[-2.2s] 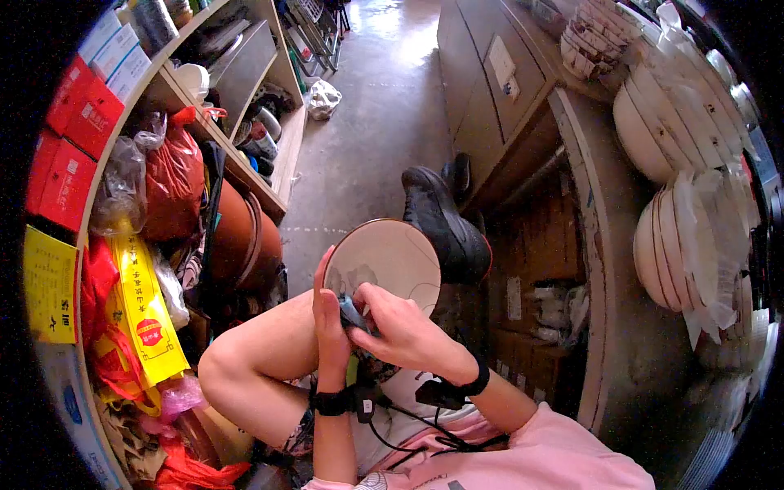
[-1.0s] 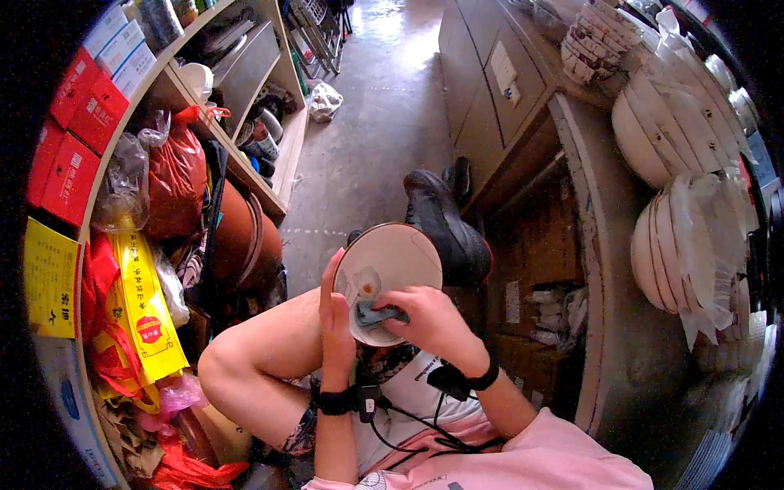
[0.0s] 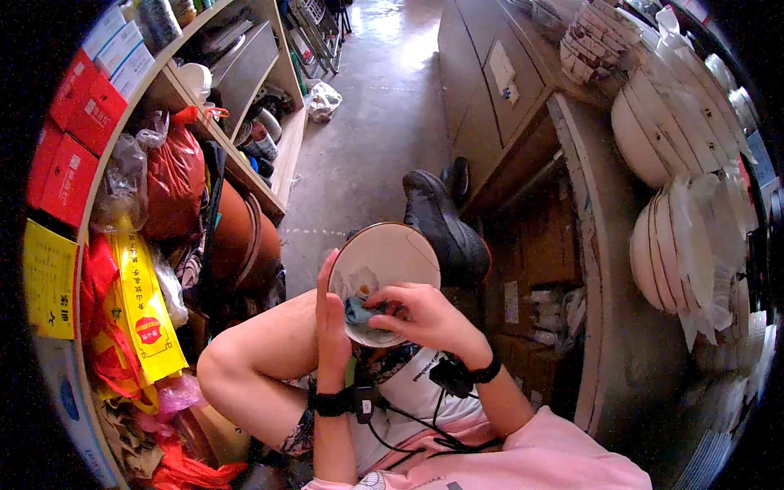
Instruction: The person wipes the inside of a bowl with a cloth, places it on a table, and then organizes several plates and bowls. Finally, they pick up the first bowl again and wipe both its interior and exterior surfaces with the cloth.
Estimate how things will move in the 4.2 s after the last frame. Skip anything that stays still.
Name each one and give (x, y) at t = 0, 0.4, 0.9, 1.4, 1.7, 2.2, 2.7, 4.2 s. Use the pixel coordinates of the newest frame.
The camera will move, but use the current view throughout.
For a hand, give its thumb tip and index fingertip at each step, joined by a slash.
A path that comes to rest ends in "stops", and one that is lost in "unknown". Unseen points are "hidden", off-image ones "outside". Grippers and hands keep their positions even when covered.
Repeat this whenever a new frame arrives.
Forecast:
small blue cloth: (360, 312) (369, 315) (388, 291) (394, 288) (409, 269) (409, 284) (410, 282) (400, 284)
right hand: (375, 322)/(377, 301) (378, 326)/(379, 295) (392, 290)/(389, 272) (399, 284)/(395, 258) (409, 273)/(422, 243) (405, 280)/(407, 270) (403, 280)/(393, 276) (389, 295)/(373, 275)

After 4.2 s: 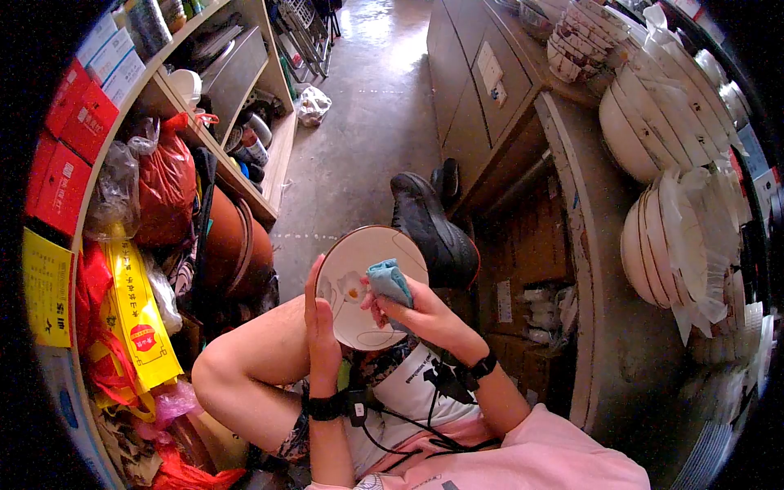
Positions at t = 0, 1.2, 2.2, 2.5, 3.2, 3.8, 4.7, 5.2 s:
small blue cloth: (390, 285) (394, 286) (403, 291) (415, 279) (424, 263) (439, 254) (419, 292) (424, 262)
left hand: (314, 296)/(323, 271) (318, 293)/(317, 262) (314, 292)/(328, 267) (314, 296)/(317, 275) (320, 293)/(318, 261) (320, 292)/(317, 260) (327, 296)/(323, 258) (330, 293)/(325, 259)
right hand: (379, 297)/(363, 277) (405, 261)/(370, 259) (429, 288)/(400, 255) (428, 271)/(404, 251) (428, 258)/(405, 252) (442, 252)/(415, 266) (414, 292)/(436, 249) (420, 260)/(437, 258)

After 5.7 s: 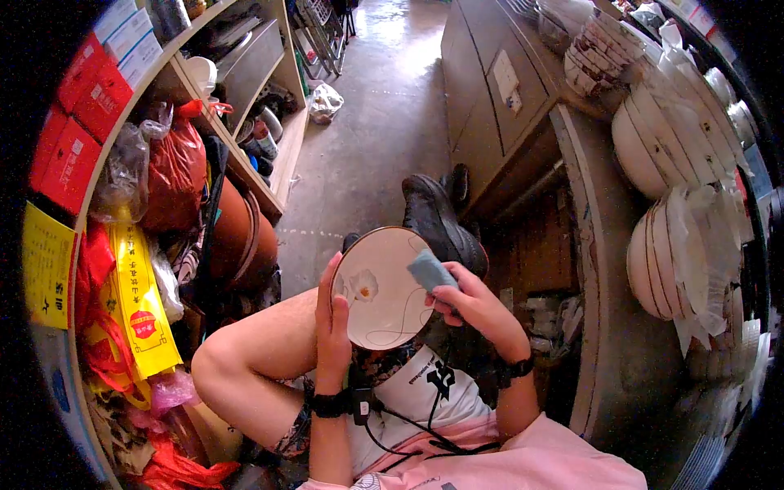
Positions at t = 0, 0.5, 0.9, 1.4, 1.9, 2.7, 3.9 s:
small blue cloth: (431, 273) (407, 258) (354, 287) (425, 303) (370, 266) (413, 254) (422, 268)
left hand: (343, 290)/(340, 252) (338, 289)/(338, 254) (326, 292)/(333, 266) (334, 294)/(332, 254) (333, 292)/(336, 256) (341, 290)/(345, 256) (340, 292)/(341, 261)
right hand: (433, 284)/(429, 272) (405, 273)/(409, 255) (366, 306)/(358, 275) (434, 319)/(434, 299) (378, 279)/(388, 260) (420, 261)/(430, 245) (432, 275)/(437, 259)

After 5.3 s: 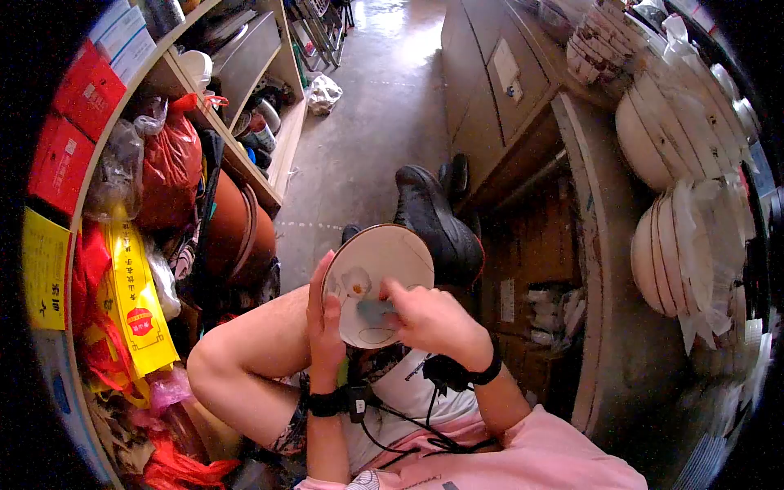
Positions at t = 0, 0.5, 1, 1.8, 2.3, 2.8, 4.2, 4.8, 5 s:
small blue cloth: (374, 312) (355, 299) (360, 297) (361, 287) (395, 256) (340, 298) (384, 246) (407, 309) (424, 258)
left hand: (332, 288)/(328, 253) (329, 285)/(328, 250) (331, 286)/(329, 250) (328, 284)/(327, 250) (330, 284)/(330, 251) (312, 281)/(319, 257) (335, 279)/(336, 245) stops
right hand: (392, 316)/(389, 291) (375, 312)/(373, 290) (379, 302)/(380, 282) (378, 297)/(381, 277) (407, 270)/(414, 252) (356, 310)/(356, 288) (386, 249)/(397, 231) (415, 310)/(419, 292) (428, 261)/(441, 250)

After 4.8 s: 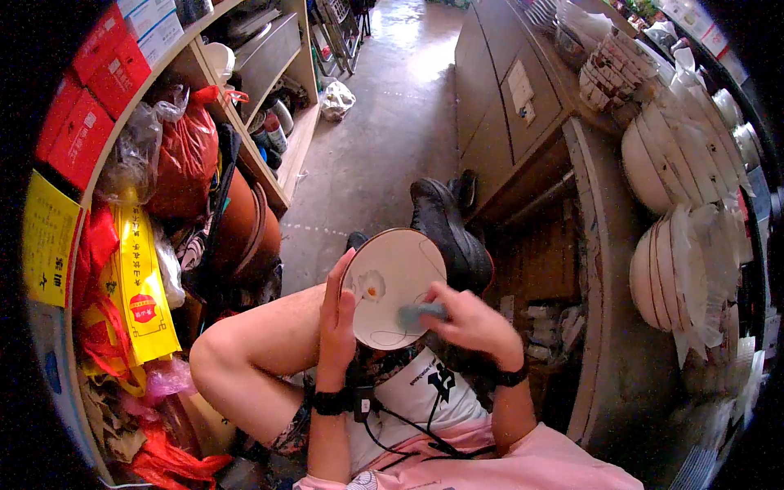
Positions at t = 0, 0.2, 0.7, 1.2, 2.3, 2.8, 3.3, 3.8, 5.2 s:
small blue cloth: (418, 315) (437, 267) (352, 290) (406, 327) (353, 313) (357, 339) (433, 290) (361, 284) (384, 303)
left hand: (347, 284)/(350, 251) (352, 282)/(353, 251) (338, 283)/(345, 250) (342, 287)/(351, 254) (324, 298)/(351, 251) (334, 286)/(349, 253) stops
right hand: (425, 316)/(429, 300) (441, 270)/(453, 260) (351, 303)/(359, 278) (417, 332)/(419, 313) (366, 325)/(358, 302) (377, 356)/(366, 332) (443, 286)/(456, 272) (367, 304)/(363, 277) (409, 301)/(418, 281)

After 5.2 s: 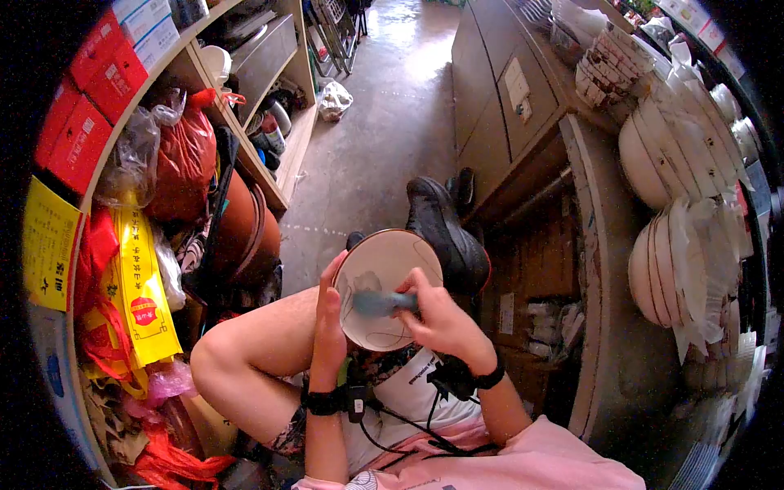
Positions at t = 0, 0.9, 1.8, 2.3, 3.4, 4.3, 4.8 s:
small blue cloth: (382, 301) (395, 300) (394, 301) (381, 283) (403, 313) (412, 316) (392, 246)
right hand: (408, 299)/(416, 278) (400, 312)/(406, 296) (403, 308)/(408, 292) (383, 292)/(392, 274) (409, 314)/(416, 299) (416, 317)/(422, 302) (393, 244)/(409, 231)

